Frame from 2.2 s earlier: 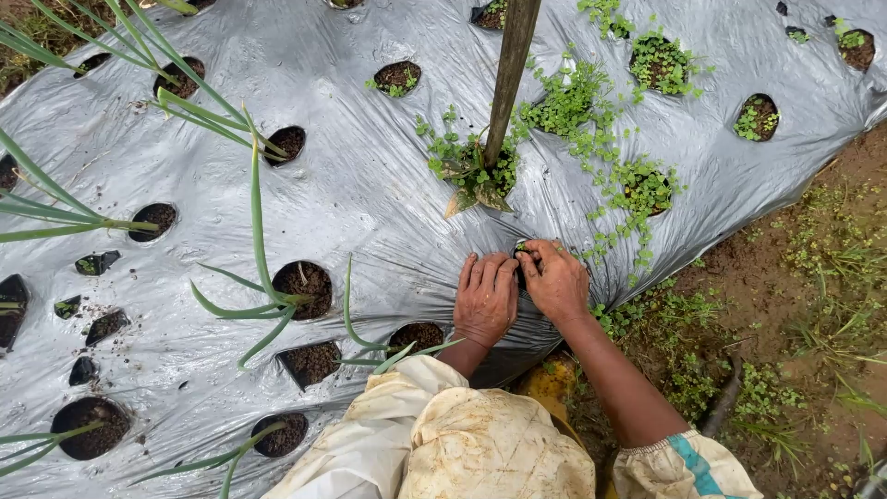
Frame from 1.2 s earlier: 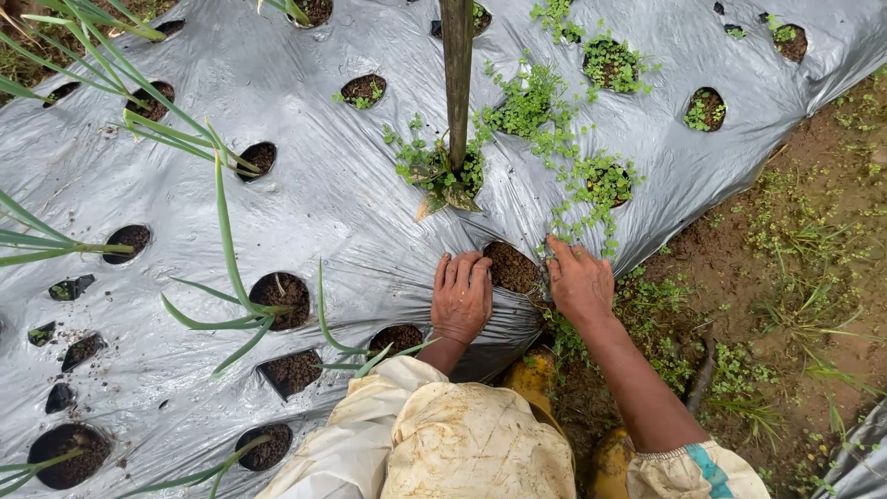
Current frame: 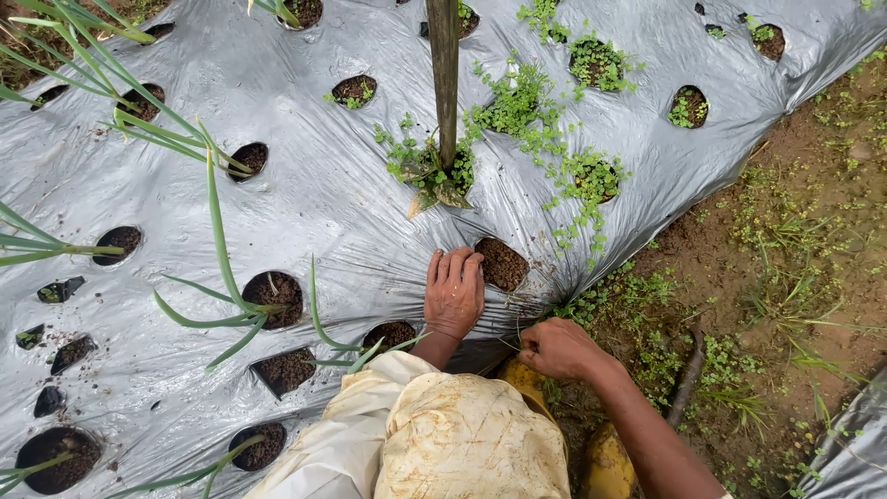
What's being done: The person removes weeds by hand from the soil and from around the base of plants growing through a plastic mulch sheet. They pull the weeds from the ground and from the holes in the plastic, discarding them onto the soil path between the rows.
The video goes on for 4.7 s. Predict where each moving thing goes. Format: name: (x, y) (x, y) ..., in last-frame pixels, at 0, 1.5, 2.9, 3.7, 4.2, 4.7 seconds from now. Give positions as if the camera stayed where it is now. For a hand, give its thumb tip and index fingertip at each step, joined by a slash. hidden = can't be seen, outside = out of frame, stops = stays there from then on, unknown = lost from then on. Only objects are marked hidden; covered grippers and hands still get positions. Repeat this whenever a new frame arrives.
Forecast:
left hand: (479, 265)/(482, 257) (415, 198)/(409, 177) (425, 188)/(419, 188) (418, 195)/(413, 177) (424, 203)/(412, 175) (421, 202)/(411, 175)
right hand: (523, 345)/(535, 359) (431, 191)/(444, 178) (478, 147)/(488, 147) (453, 180)/(458, 171) (451, 190)/(458, 180) (437, 192)/(446, 181)

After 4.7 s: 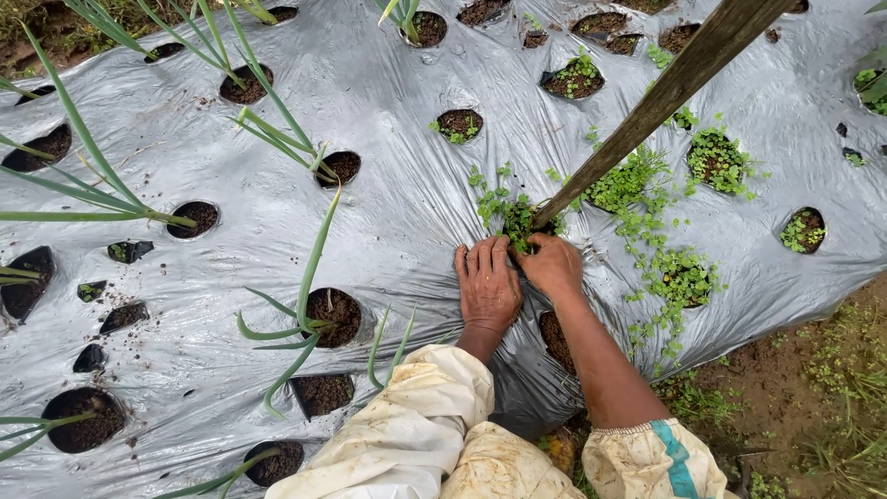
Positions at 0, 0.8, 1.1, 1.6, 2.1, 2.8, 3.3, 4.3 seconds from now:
leafy green weed clump: (516, 218) (522, 220) (528, 226) (521, 221) (515, 224) (507, 213) (503, 207) (538, 233)
right hand: (520, 253)/(529, 241) (579, 235)/(593, 237) (541, 245)/(556, 233) (553, 237)/(572, 221) (528, 259)/(530, 249) (516, 243)/(518, 231) (509, 232)/(518, 219) (555, 258)/(564, 247)

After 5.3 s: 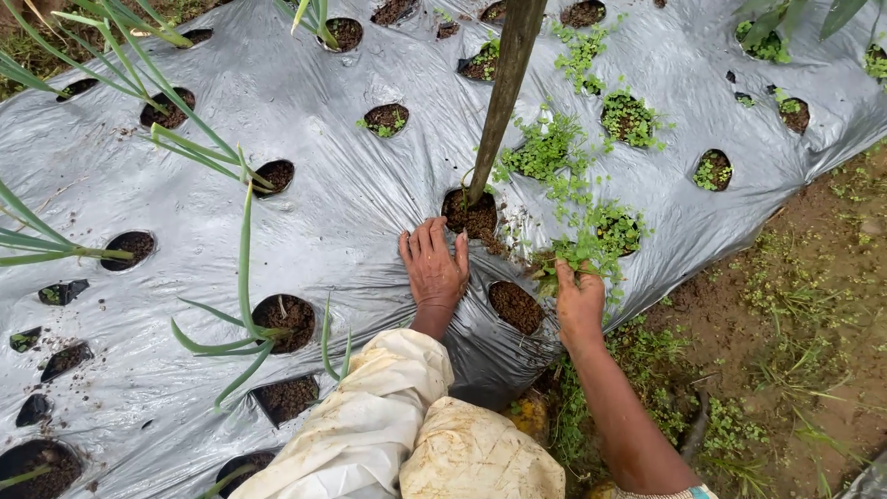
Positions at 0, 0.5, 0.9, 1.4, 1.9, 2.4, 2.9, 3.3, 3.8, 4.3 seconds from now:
leafy green weed clump: (571, 259) (579, 298) (581, 309) (641, 353) (591, 409) (580, 441) stops
left hand: (461, 233)/(443, 217) (500, 265)/(504, 240) (509, 258)/(503, 255) (602, 363)/(603, 360) (572, 389)/(582, 382) (563, 381)/(571, 371) (569, 379)/(572, 371) (590, 369)/(596, 357) stops
right hand: (559, 259)/(572, 263) (570, 315)/(589, 307) (578, 332)/(597, 325) (639, 373)/(655, 369) (613, 407)/(626, 402) (565, 380)/(590, 367) (631, 435)/(647, 429) (595, 376)/(603, 379) (587, 383)/(586, 390) (600, 356)/(604, 360)

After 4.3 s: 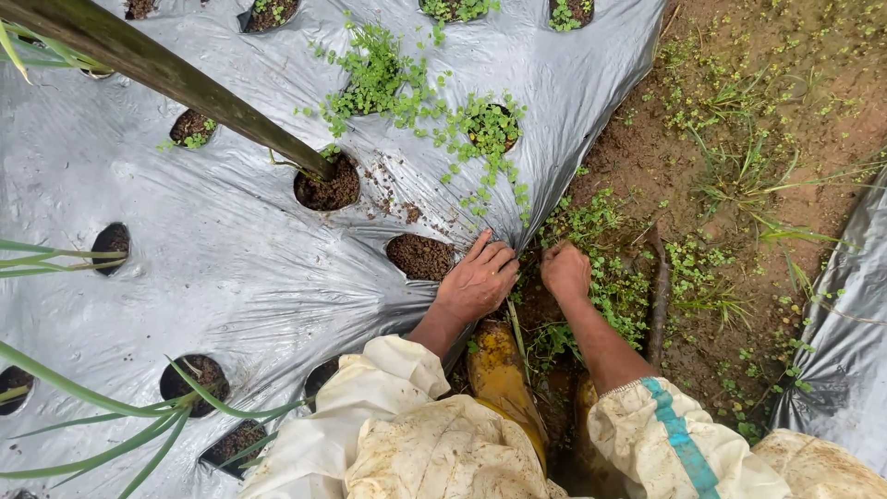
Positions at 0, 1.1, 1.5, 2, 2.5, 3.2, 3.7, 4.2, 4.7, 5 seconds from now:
right hand: (545, 255)/(552, 256) (537, 276)/(535, 281) (507, 283)/(508, 277) (543, 281)/(560, 279) (551, 284)/(559, 279) (517, 296)/(528, 288) (568, 286)/(572, 285) (556, 282)/(564, 271) (535, 332)/(543, 321) (581, 315)/(617, 311)

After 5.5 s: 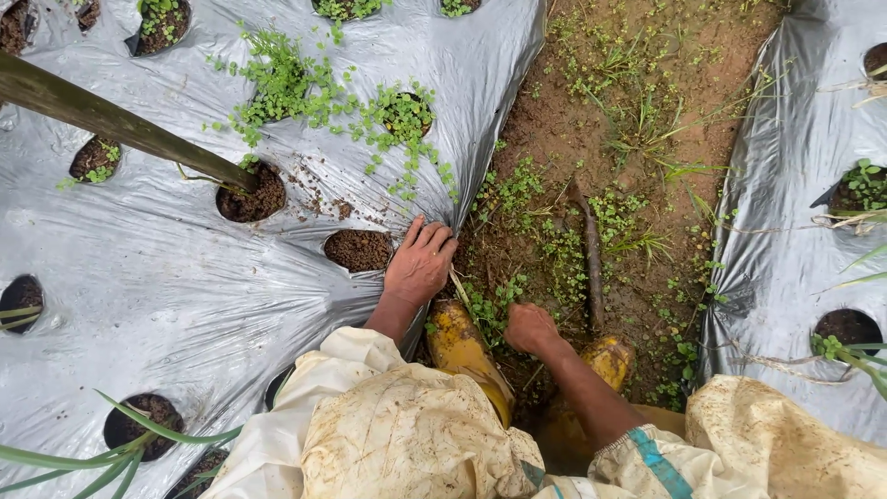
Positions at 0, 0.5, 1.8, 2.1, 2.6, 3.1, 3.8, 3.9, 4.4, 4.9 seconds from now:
left hand: (451, 254)/(453, 245) (457, 256)/(455, 248) (491, 331)/(499, 306) stops
right hand: (509, 330)/(509, 312) (552, 293)/(565, 284) (549, 287)/(548, 292) (531, 289)/(536, 284) (530, 280)/(532, 271) (526, 295)/(523, 291) (570, 292)/(571, 288) (562, 295)/(561, 293) (569, 304)/(578, 298) (574, 290)/(585, 276)

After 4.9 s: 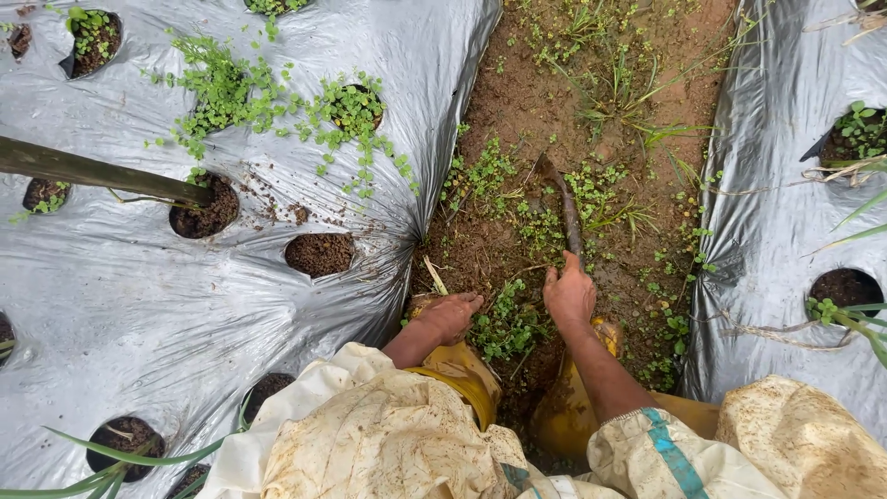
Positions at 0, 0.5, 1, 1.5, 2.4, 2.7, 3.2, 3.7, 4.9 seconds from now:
right hand: (554, 273)/(565, 257) (553, 265)/(555, 259) (550, 256)/(557, 247) (537, 242)/(543, 223) (525, 240)/(529, 232) (509, 252)/(513, 248) (544, 243)/(543, 235) (532, 232)/(540, 237) (498, 283)/(497, 273)

